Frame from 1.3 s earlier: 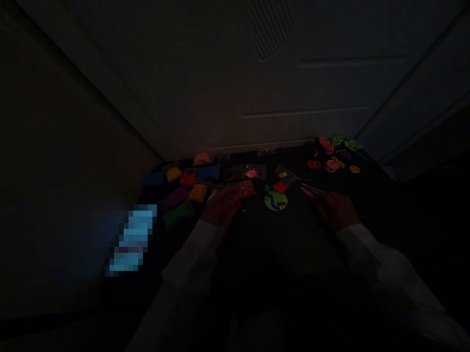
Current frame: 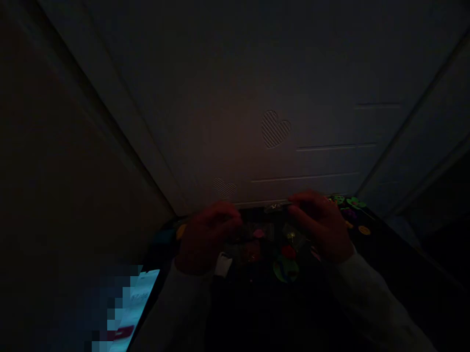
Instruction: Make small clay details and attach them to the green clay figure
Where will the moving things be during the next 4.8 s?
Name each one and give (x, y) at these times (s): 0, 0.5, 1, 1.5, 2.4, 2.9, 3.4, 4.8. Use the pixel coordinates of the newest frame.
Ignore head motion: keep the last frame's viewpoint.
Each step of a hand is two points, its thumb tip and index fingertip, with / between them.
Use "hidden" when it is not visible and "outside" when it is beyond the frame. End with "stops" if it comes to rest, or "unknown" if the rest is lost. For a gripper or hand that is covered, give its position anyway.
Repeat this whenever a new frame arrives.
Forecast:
small pink clay ball: hidden hidden (276, 238) (271, 236) (283, 226) (286, 227) (283, 231) (276, 238)
left hand: (241, 220)/(239, 217) (243, 222)/(240, 213) (263, 236)/(257, 226) (266, 234)/(265, 217) (257, 226)/(255, 207) (248, 223)/(248, 207) (258, 228)/(258, 210) (264, 232)/(263, 214)
right hand: (292, 211)/(290, 202) (294, 219)/(291, 209) (282, 242)/(282, 232) (280, 245)/(275, 233) (288, 236)/(290, 230) (290, 233)/(290, 225) (287, 239)/(285, 228) (282, 242)/(285, 233)

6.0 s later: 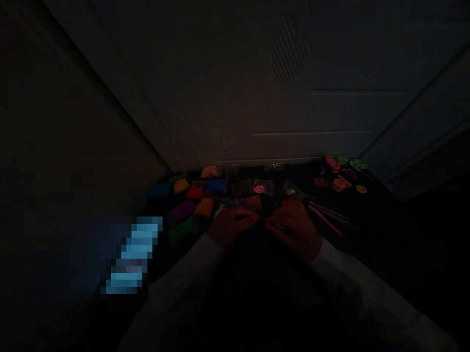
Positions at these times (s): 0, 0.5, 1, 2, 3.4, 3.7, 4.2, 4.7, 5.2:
small pink clay ball: (266, 225) (276, 248) (269, 247) (272, 244) hidden hidden (274, 245) hidden hidden
left hand: (259, 218)/(261, 222) (255, 215)/(256, 216) (251, 213)/(252, 214) (250, 213)/(251, 214) (259, 228)/(262, 225) (255, 223)/(256, 220) (252, 220)/(252, 217) stops
right hand: (270, 230)/(266, 222) (277, 247)/(278, 244) (272, 247)/(274, 239) (276, 259)/(270, 243) (280, 250)/(273, 242) (276, 243)/(273, 241) (281, 254)/(274, 238) (282, 264)/(272, 246) (279, 266)/(272, 247)

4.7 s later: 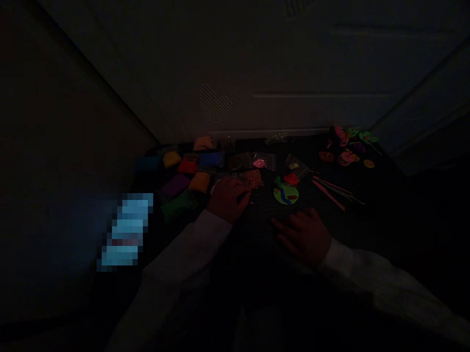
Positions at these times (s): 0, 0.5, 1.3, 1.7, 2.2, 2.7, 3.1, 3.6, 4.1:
small pink clay ball: hidden hidden (271, 200) (275, 204) (273, 202) (266, 194) (265, 196) (271, 207) (277, 214)
left hand: (251, 194)/(250, 192) (251, 194)/(250, 191) (262, 202)/(258, 188) (265, 204)/(260, 191) (264, 204)/(259, 188) (263, 200)/(264, 197) (264, 200)/(264, 198) (269, 210)/(269, 207) (252, 202)/(252, 200)
right hand: (281, 238)/(272, 221) (279, 239)/(272, 221) (286, 196)/(265, 198) (285, 200)/(263, 202) (288, 198)/(263, 200) (288, 198)/(264, 195) (281, 204)/(270, 193) (275, 209)/(273, 208) (278, 216)/(276, 216)

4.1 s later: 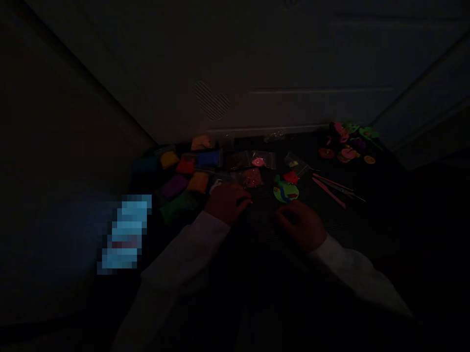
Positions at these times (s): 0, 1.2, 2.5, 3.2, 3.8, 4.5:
tiny pink clay bit: (251, 202) (259, 197) hidden hidden hidden hidden
left hand: (252, 202)/(251, 199) (258, 197)/(259, 189) (261, 201)/(259, 200) (262, 226)/(266, 213) (266, 242)/(266, 216) (266, 248)/(268, 221)
right hand: (278, 215)/(277, 214) (286, 189)/(279, 184) (293, 185)/(286, 178) (373, 199)/(373, 192) (370, 203)/(369, 196) (366, 201)/(364, 194)

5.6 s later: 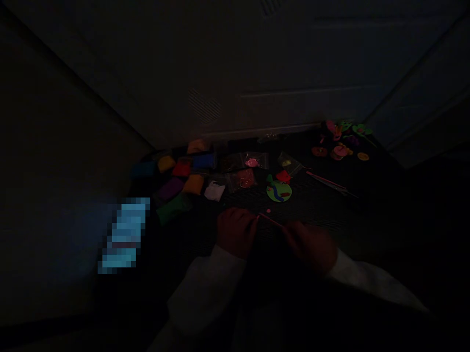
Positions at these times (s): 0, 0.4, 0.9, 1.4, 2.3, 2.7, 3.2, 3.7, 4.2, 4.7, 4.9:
pink sculpting tool: (279, 225) (278, 227) (277, 228) (276, 227) (313, 212) (310, 213) (315, 219) stops
tiny pink clay bit: (258, 215) (259, 217) (259, 217) (258, 217) (241, 213) stops
left hand: (257, 220)/(257, 219) (257, 221)/(257, 218) (257, 221)/(257, 218) (256, 222)/(256, 220) (254, 224)/(258, 214) (248, 222)/(249, 210) (221, 218)/(219, 209) (221, 217)/(220, 210) (220, 214)/(220, 208) (211, 165)/(211, 159) (220, 174)/(221, 168)
right hand: (290, 232)/(289, 229) (282, 234)/(282, 232) (281, 235)/(282, 235) (280, 235)/(283, 236) (320, 224)/(314, 212) (316, 224)/(310, 209) (270, 226)/(260, 211) (269, 226)/(259, 214) (270, 225)/(262, 211) (269, 224)/(261, 212) (267, 227)/(260, 214)

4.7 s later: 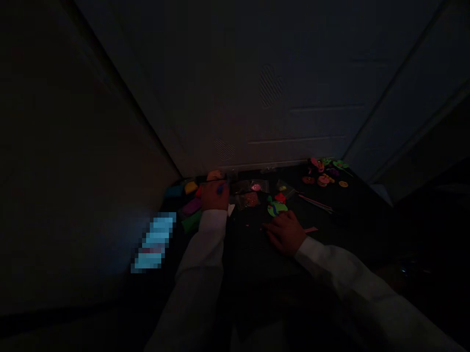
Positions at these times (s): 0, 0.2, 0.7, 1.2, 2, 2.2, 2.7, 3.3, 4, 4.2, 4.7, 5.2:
small pink clay ball: (264, 226) (263, 228) (262, 231) (264, 229) (260, 231) (262, 227) (259, 236) (266, 228) (262, 232) (265, 230) (260, 233) (266, 229)
left hand: (227, 187)/(226, 183) (232, 194)/(233, 190) (237, 199)/(238, 195) stops
right hand: (270, 234)/(263, 225) (268, 237)/(262, 227) (267, 240)/(260, 230) (269, 235)/(263, 227) (266, 239)/(260, 230) (266, 238)/(261, 228) (266, 242)/(258, 232) (270, 237)/(264, 227) stops

